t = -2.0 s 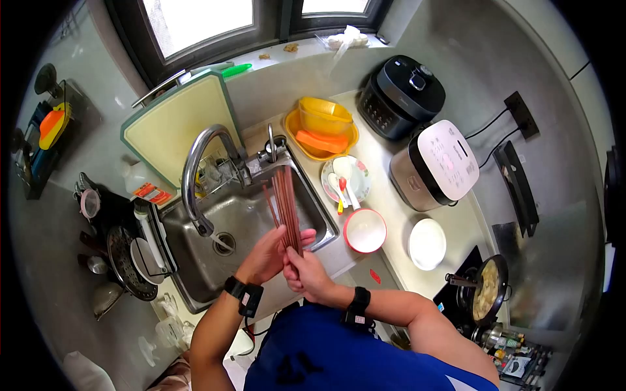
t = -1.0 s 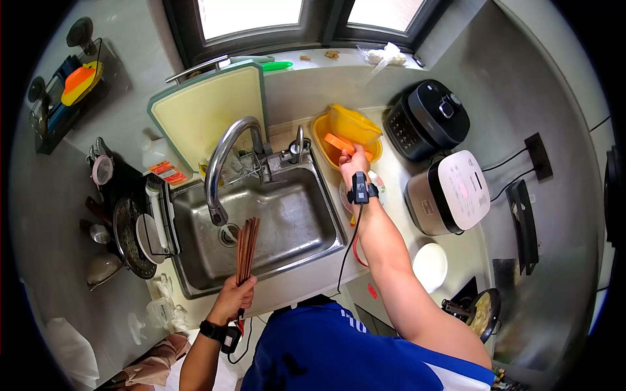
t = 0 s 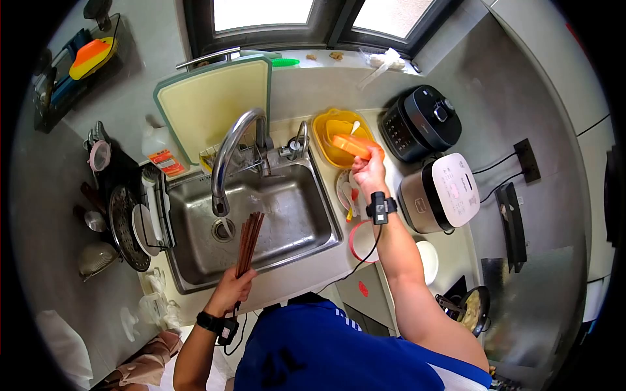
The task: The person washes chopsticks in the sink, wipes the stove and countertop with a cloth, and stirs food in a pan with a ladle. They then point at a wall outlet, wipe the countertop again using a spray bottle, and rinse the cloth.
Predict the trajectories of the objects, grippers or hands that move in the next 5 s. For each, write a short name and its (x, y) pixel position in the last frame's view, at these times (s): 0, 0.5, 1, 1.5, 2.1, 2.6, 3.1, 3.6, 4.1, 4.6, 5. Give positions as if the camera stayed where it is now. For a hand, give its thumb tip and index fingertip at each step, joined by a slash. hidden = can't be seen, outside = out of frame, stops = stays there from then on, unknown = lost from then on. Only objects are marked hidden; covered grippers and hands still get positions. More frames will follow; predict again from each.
bundle of brown chopsticks: (246, 252) (245, 252) (241, 251) (244, 257) (241, 263) (236, 246) (231, 224) (232, 237) (249, 232) (242, 231) (238, 230)
orange plastic lid: (355, 147) (352, 141) (345, 133) (344, 133) (342, 138) stops
left hand: (255, 271)/(249, 278) (253, 271)/(249, 277) (249, 269)/(248, 276) (252, 270)/(253, 277) (249, 272)/(252, 279) (233, 243)/(246, 252) (197, 240)/(223, 234) (203, 233)/(213, 234) (205, 228)/(220, 214) (214, 226)/(223, 211) (211, 223)/(221, 211)
right hand: (369, 147)/(365, 148) (362, 147)/(359, 149) (353, 137)/(345, 142) (346, 148)/(337, 148) (321, 161)/(315, 164) (238, 231)/(235, 215) (244, 231)/(249, 226) (252, 236)/(254, 235) (215, 233)/(215, 222) (215, 226)/(219, 230) (213, 223)/(214, 229)

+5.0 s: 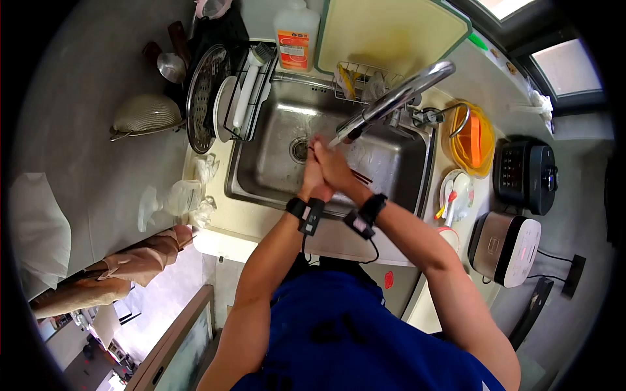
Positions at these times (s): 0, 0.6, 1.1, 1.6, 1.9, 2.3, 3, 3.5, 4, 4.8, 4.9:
bundle of brown chopsticks: (340, 165) (351, 166) (329, 168) (319, 151) (310, 147) (317, 138) (321, 147) (319, 148) (325, 167) (330, 168) (329, 170)
left hand: (315, 141)/(332, 133) (308, 144)/(335, 139) (290, 142)/(299, 155) (314, 134)/(330, 140) (301, 138)/(334, 138) (307, 141)/(337, 140) (324, 148)/(344, 146) (322, 146)/(335, 150) (291, 137)/(306, 148) (304, 135)/(313, 140) (300, 132)/(304, 139)
right hand: (319, 142)/(311, 147) (317, 147)/(325, 149) (349, 171)/(352, 178) (346, 155)/(348, 172) (325, 142)/(323, 149) (325, 143)/(321, 152) (333, 146)/(331, 153) (334, 158)/(341, 161) (337, 175)/(351, 185) (344, 195)/(345, 195) (347, 198)/(347, 196)

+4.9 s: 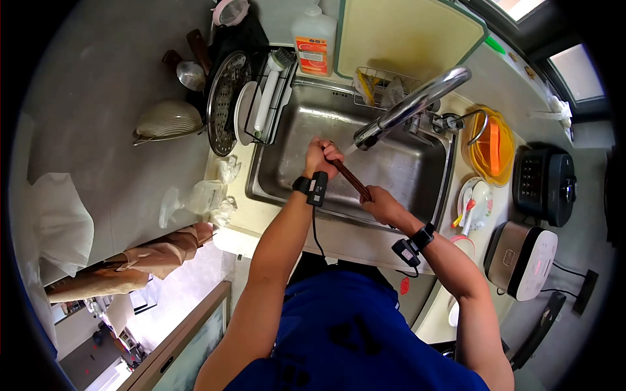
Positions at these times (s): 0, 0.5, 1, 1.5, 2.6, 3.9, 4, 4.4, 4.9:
bundle of brown chopsticks: (348, 175) (346, 179) (348, 164) (341, 159) (338, 159) (350, 175) (350, 172) (367, 164) (370, 182)
left hand: (320, 136)/(324, 143) (322, 146)/(331, 158) (324, 141)/(346, 145) (317, 134)/(335, 147) (338, 141)/(345, 156) (364, 170)/(357, 185) (362, 173)/(356, 184) (363, 178)/(363, 168) (358, 188)/(357, 176)
right hand: (364, 204)/(365, 201) (360, 203)/(363, 205) (357, 183)/(361, 183) (347, 177)/(350, 179) (362, 164)/(356, 181) (410, 141)/(399, 141) (387, 168)/(378, 160) (375, 159)/(366, 184) (394, 177)/(384, 201)

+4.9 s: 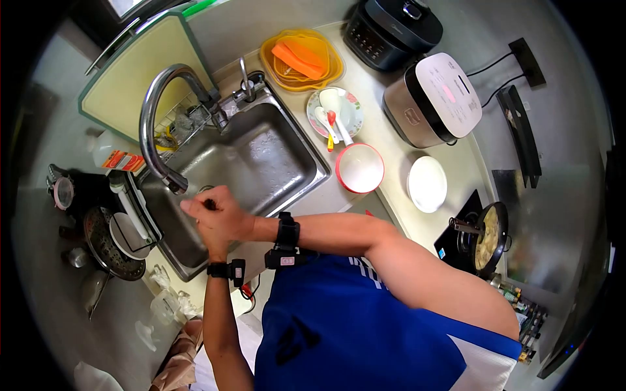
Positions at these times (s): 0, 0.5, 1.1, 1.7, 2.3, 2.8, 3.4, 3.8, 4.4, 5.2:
bundle of brown chopsticks: (208, 205) (227, 197) (223, 204) (224, 214) (298, 113) (290, 95) (293, 84) (297, 84) stops
left hand: (223, 209)/(215, 202) (226, 222)/(221, 204) (202, 211)/(219, 201) (202, 216)/(217, 208) (213, 216)/(225, 211) (218, 220)/(227, 215) (216, 229)/(224, 225) (214, 232)/(221, 228) (208, 232)/(214, 226) (209, 235)/(202, 227)
right hand: (186, 202)/(205, 218) (200, 184)/(209, 202) (188, 216)/(193, 213) (205, 225)/(207, 221) (292, 111)/(292, 109) (282, 103)/(285, 102) (286, 86)/(293, 85) (300, 87)/(298, 86) (303, 91)/(301, 76) (235, 217)/(227, 209)

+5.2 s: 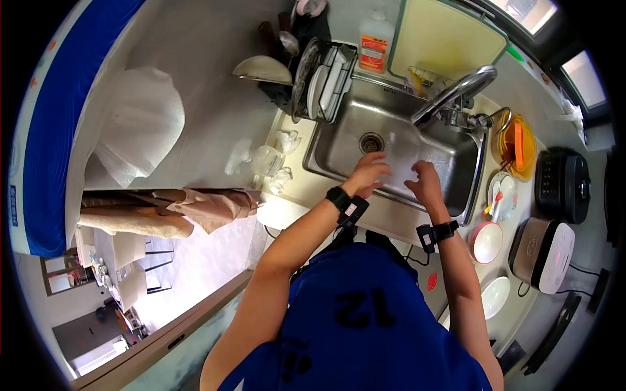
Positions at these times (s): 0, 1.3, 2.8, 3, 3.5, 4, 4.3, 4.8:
crumpled white wiping cloth: (279, 181) hidden (344, 234) (373, 305) (419, 356) (439, 375) (439, 378) outside
left hand: (387, 168)/(382, 157) (301, 188)/(310, 187) (328, 244)/(333, 238) (353, 301)/(362, 300) (366, 319)/(377, 312) (381, 335)/(385, 330) (392, 355)/(394, 350) (393, 357)/(395, 352)
right hand: (412, 180)/(416, 169) (404, 279)/(406, 274) (366, 304)/(379, 291) (368, 317)/(387, 295) (417, 352)/(424, 350) (434, 365)/(441, 369) (432, 369)/(437, 372) outside

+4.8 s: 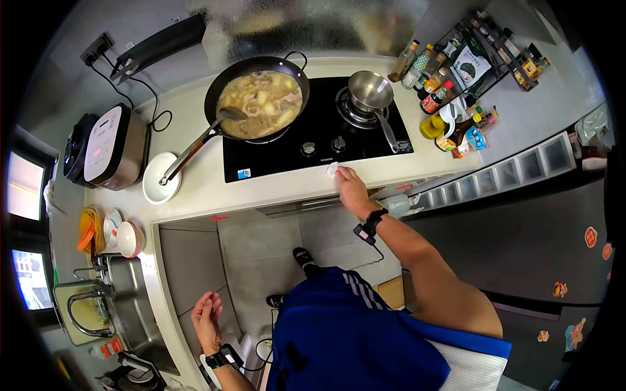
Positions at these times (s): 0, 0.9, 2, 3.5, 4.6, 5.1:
crumpled white wiping cloth: (335, 171) (277, 159) (311, 134) (286, 147) (278, 172) (410, 154)
left hand: (208, 300)/(211, 294) (204, 313)/(206, 306) (223, 308)/(225, 301) (213, 299)/(214, 291) (218, 290)/(221, 283) (227, 280)/(230, 274)
right hand: (344, 183)/(338, 171) (273, 174)/(280, 160) (321, 139)/(313, 132) (297, 148)/(291, 147) (281, 190)/(282, 175) (402, 163)/(414, 157)

